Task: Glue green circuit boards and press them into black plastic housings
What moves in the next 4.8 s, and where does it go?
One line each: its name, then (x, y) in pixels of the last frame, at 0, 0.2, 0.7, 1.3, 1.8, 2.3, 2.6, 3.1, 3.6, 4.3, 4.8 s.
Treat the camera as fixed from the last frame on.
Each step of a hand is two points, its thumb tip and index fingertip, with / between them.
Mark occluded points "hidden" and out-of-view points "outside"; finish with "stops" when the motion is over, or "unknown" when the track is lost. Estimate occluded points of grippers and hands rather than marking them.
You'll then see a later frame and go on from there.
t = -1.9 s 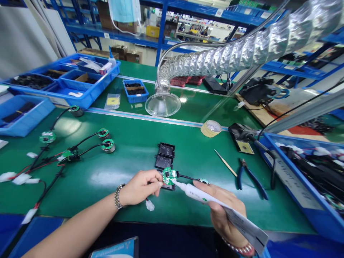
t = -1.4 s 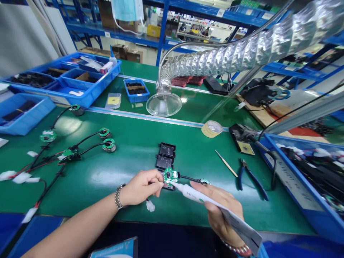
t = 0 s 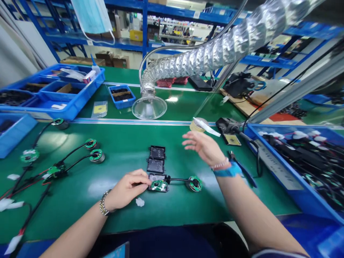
black plastic housing: (157, 183) (157, 183) (159, 184) (160, 188) (160, 187) (160, 188) (160, 188) (158, 190) (157, 189) (157, 188) (157, 192)
left hand: (149, 184)/(152, 188) (146, 180)/(155, 184) (151, 177)/(155, 179) (154, 199)/(155, 191) (155, 198)/(156, 193) (155, 198)/(154, 195) (155, 198)/(154, 196) (150, 199)/(156, 191) (144, 189)/(143, 194) (143, 191)/(143, 194) (150, 205)/(160, 195)
right hand: (193, 136)/(189, 137) (174, 183)/(169, 179) (174, 185)/(171, 185) (173, 187)/(169, 187) (171, 189)/(172, 193) (172, 186)/(173, 190) (171, 187)/(172, 190) (161, 197)/(161, 192) (160, 196)/(158, 192) (157, 198)/(152, 187) (164, 198)/(159, 189)

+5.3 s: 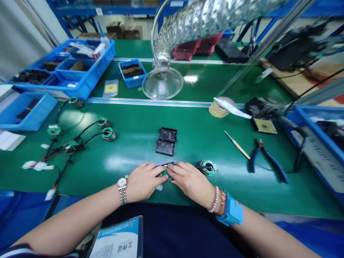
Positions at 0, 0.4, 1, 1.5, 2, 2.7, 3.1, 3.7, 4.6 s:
white glue tube: (232, 108) (232, 108) (232, 108) (232, 108) (232, 108) (232, 108) (232, 108) (234, 108) (230, 176)
green circuit board with cables and ring: (165, 173) (164, 190) (155, 202) stops
green circuit board with cables and ring: (73, 146) (73, 146) (73, 146) (101, 161) (120, 155) (168, 156) (167, 156) (170, 156) (172, 160)
black plastic housing: (166, 173) (165, 190) (155, 202) stops
black plastic housing: (166, 148) (166, 148) (166, 148) (167, 169) (173, 174) stops
left hand: (157, 184)/(166, 178) (146, 200)/(162, 196) (128, 167)/(138, 164) (139, 158)/(137, 149) (114, 158)/(112, 156) (164, 161)/(165, 165) (163, 161)/(157, 169) (166, 160)/(161, 168) (164, 165)/(162, 172)
right hand: (171, 180)/(166, 173) (183, 193)/(174, 175) (183, 180)/(172, 166) (172, 172)/(164, 167) (154, 160)/(147, 150) (180, 175)/(175, 152) (172, 160)/(165, 150) (255, 103)/(244, 108) (220, 164)/(201, 156)

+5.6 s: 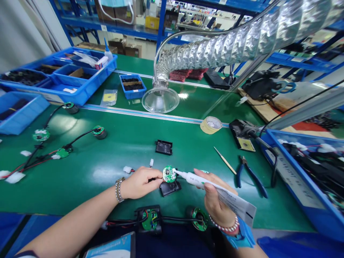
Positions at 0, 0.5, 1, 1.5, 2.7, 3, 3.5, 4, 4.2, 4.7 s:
white glue tube: (216, 191) (218, 196) (217, 203) (210, 200) (223, 126) stops
green circuit board with cables and ring: (169, 174) (169, 174) (169, 174) (169, 174) (170, 187) (170, 185) stops
left hand: (162, 179)/(157, 186) (161, 180)/(157, 188) (162, 181)/(159, 189) (162, 181)/(160, 189) (158, 184)/(169, 185) (159, 185)/(168, 185) (163, 192)/(165, 184) stops
right hand: (206, 181)/(194, 172) (206, 185)/(193, 175) (204, 193)/(190, 180) (198, 189)/(185, 179) (190, 177)/(184, 176) (188, 178)/(184, 179) (182, 181)/(179, 185) (185, 183)/(184, 190) (182, 184)/(182, 191) (175, 190)/(174, 185)

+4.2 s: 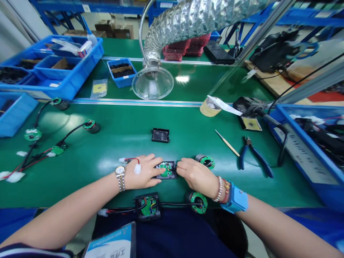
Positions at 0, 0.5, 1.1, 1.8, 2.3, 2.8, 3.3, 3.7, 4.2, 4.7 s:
green circuit board with cables and ring: (166, 170) (165, 170) (163, 169) (163, 169) (162, 168) (151, 176) (149, 193) (148, 180) (150, 173) (150, 174)
black plastic housing: (166, 170) (166, 170) (164, 170) (163, 170) (163, 168) (151, 177) (149, 193) (148, 180) (149, 173) (149, 176)
left hand: (160, 178)/(164, 170) (161, 178)/(164, 170) (144, 162)/(150, 156) (151, 169)/(151, 170) (150, 169)/(151, 172) (133, 174)/(138, 175) (133, 205)/(139, 191) (146, 177)/(152, 165) (149, 168)/(154, 166) (156, 179)/(153, 175)
right hand: (180, 170)/(181, 176) (173, 176)/(172, 171) (172, 176)/(166, 177) (169, 176)/(159, 169) (167, 178)/(161, 167) (191, 174)/(183, 168) (173, 194)/(166, 187) (167, 179)/(167, 181) (166, 171)/(165, 172) (165, 173)/(163, 176)

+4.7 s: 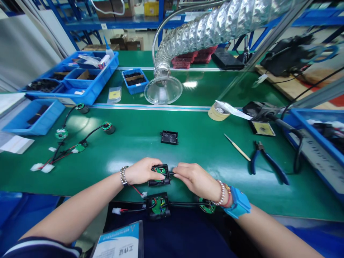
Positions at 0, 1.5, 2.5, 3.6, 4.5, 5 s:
green circuit board with cables and ring: (160, 173) (161, 189) stops
green circuit board with cables and ring: (80, 147) hidden (133, 140) (139, 145) (179, 162) (182, 162)
green circuit board with cables and ring: (62, 133) (62, 133) (62, 133) (82, 140) (83, 137) (83, 137)
black plastic housing: (159, 175) (161, 189) stops
black plastic housing: (169, 138) (174, 157) (177, 166) stops
left hand: (166, 177)/(163, 174) (112, 129)/(106, 119) (110, 140)/(112, 134) (37, 128)/(29, 128) (169, 161)/(169, 162) (176, 157)/(172, 164)
right hand: (174, 173)/(172, 176) (177, 160)/(167, 149) (162, 146)/(156, 138) (168, 143)/(162, 137) (221, 148)/(217, 135) (250, 102)/(239, 105)

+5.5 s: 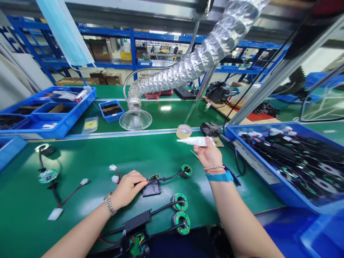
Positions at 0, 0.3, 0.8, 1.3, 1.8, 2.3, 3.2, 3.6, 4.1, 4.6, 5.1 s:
white glue tube: (197, 141) (191, 143) (194, 147) (185, 164) (187, 174) (185, 176) (185, 181) (174, 180) (186, 147) (188, 133) (188, 133)
right hand: (207, 134)/(203, 138) (198, 134)/(192, 137) (199, 138)/(188, 140) (190, 155)/(175, 161) (185, 168)/(176, 168) (182, 169)/(175, 169) (180, 174)/(172, 173) (171, 173)/(164, 174) (187, 139)/(186, 147) (169, 161)/(168, 154) (167, 186)/(166, 188)

